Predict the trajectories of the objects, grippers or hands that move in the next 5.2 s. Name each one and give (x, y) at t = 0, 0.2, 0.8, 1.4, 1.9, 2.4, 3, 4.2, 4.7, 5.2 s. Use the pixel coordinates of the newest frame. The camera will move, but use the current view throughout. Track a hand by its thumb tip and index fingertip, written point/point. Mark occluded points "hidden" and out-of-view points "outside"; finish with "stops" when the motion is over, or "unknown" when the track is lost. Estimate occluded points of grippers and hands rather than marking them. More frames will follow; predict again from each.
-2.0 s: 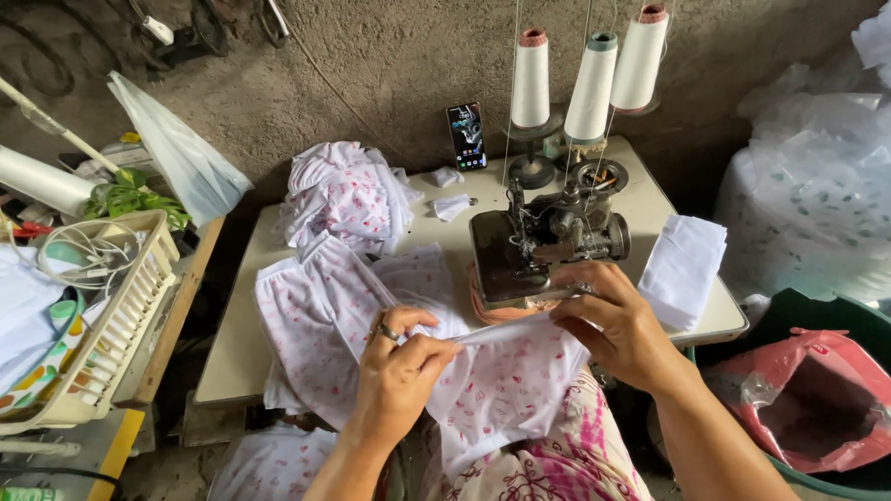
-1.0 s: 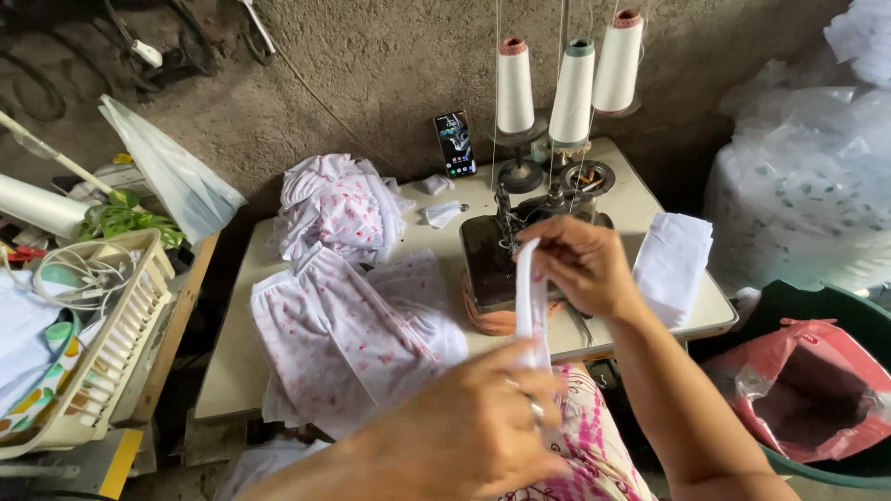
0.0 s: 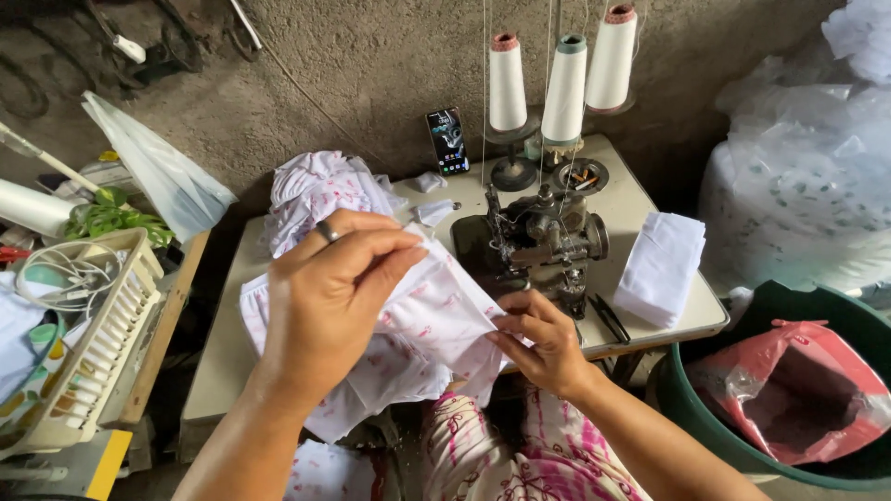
small white pants with pink print: (434, 317) (434, 325) (454, 344) (495, 362) (513, 375) (519, 356) (514, 354) (502, 321) stops
left hand: (418, 245)/(420, 244) (386, 262)/(385, 264) (395, 296)/(389, 294) (495, 269)/(492, 268) (535, 343)/(501, 272) (503, 296)/(507, 270) (516, 286)/(514, 265) (517, 296)/(502, 272) (514, 282)/(471, 232) (494, 367)/(476, 342)
right hand: (489, 331)/(493, 328) (495, 331)/(498, 325) (509, 355)/(511, 354) (512, 403)/(518, 410) (537, 409)/(534, 412) (544, 399)/(540, 401) (534, 393)/(533, 396) (518, 322)/(518, 325) (527, 336)/(536, 347) (545, 375)/(550, 382)

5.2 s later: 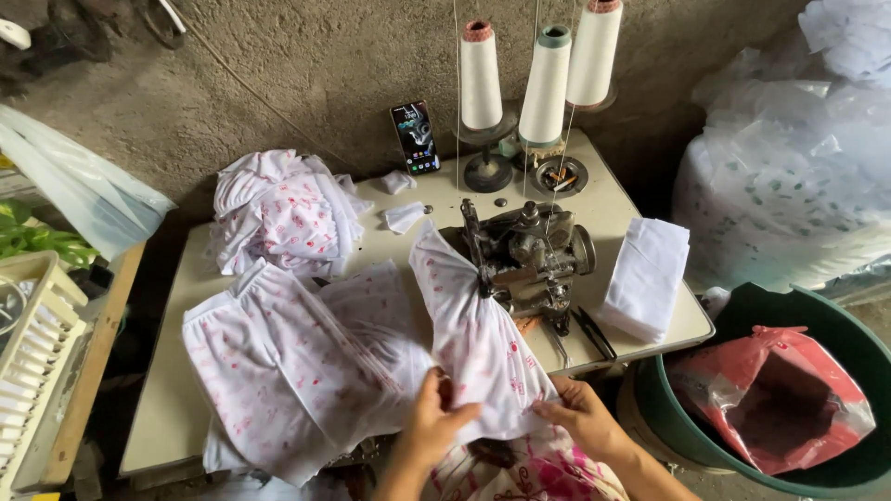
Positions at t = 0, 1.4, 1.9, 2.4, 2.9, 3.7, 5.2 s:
small white pants with pink print: (476, 348) (480, 347) (481, 341) (474, 346) (467, 352) (517, 354) (455, 302)
left hand: (477, 402)/(455, 371) (546, 444)/(545, 430) (550, 454)/(549, 446) (431, 329)/(417, 339) (416, 316)/(405, 306) (505, 319)/(499, 302) (462, 267)/(457, 247)
right hand: (531, 406)/(537, 415) (551, 441)/(545, 433) (552, 436)/(559, 434) (552, 421)/(552, 405) (527, 432)/(541, 425) (582, 418)/(603, 418) (487, 335)/(499, 327)

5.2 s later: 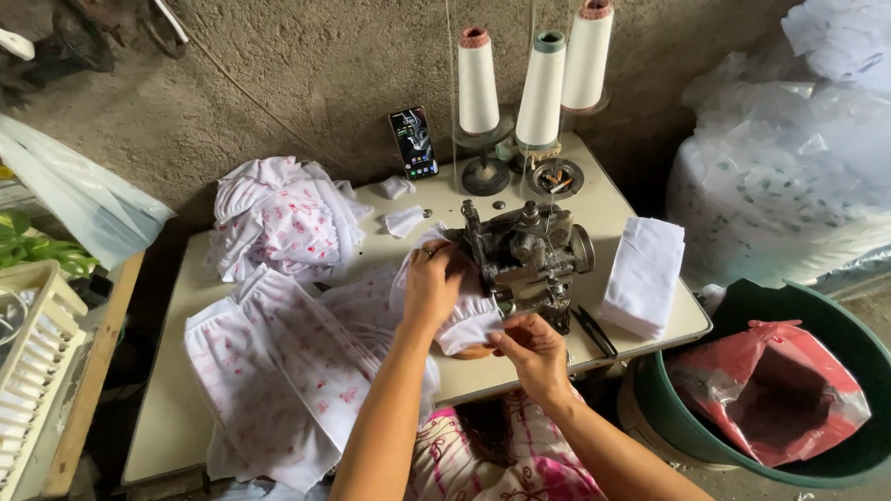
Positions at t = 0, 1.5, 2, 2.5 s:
small white pants with pink print: (457, 303) (462, 367) (474, 370) (468, 383)
left hand: (463, 269)/(458, 250) (500, 416)/(482, 423) (415, 373)/(420, 370) (373, 418)/(362, 402)
right hand: (490, 335)/(501, 327) (507, 321)/(508, 325) (580, 375)/(574, 378) (598, 304)/(594, 304)

